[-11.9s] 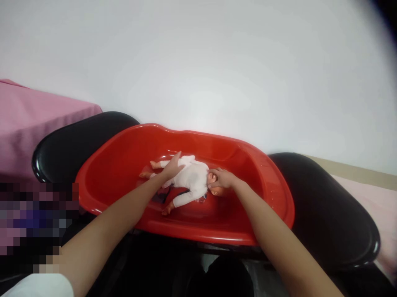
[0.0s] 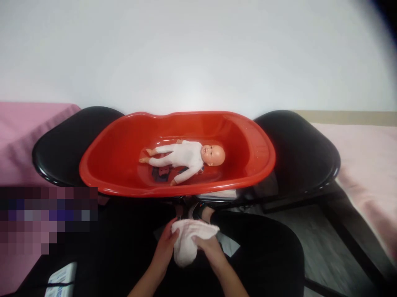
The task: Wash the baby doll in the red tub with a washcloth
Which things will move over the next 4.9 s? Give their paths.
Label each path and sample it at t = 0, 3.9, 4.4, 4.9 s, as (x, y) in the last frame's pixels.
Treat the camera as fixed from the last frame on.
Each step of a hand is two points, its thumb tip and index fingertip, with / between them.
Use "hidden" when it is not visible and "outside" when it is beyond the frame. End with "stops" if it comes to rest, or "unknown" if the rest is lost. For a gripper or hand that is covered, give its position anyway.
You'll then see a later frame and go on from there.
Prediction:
white patterned washcloth: (189, 239) (194, 246) (201, 243) (217, 235)
left hand: (181, 226)/(178, 218) (186, 247)/(196, 230) (179, 206)/(184, 202) (188, 176)/(190, 158)
right hand: (194, 234)/(195, 223) (185, 252)/(190, 224) (207, 240)/(201, 230) (235, 241)/(213, 226)

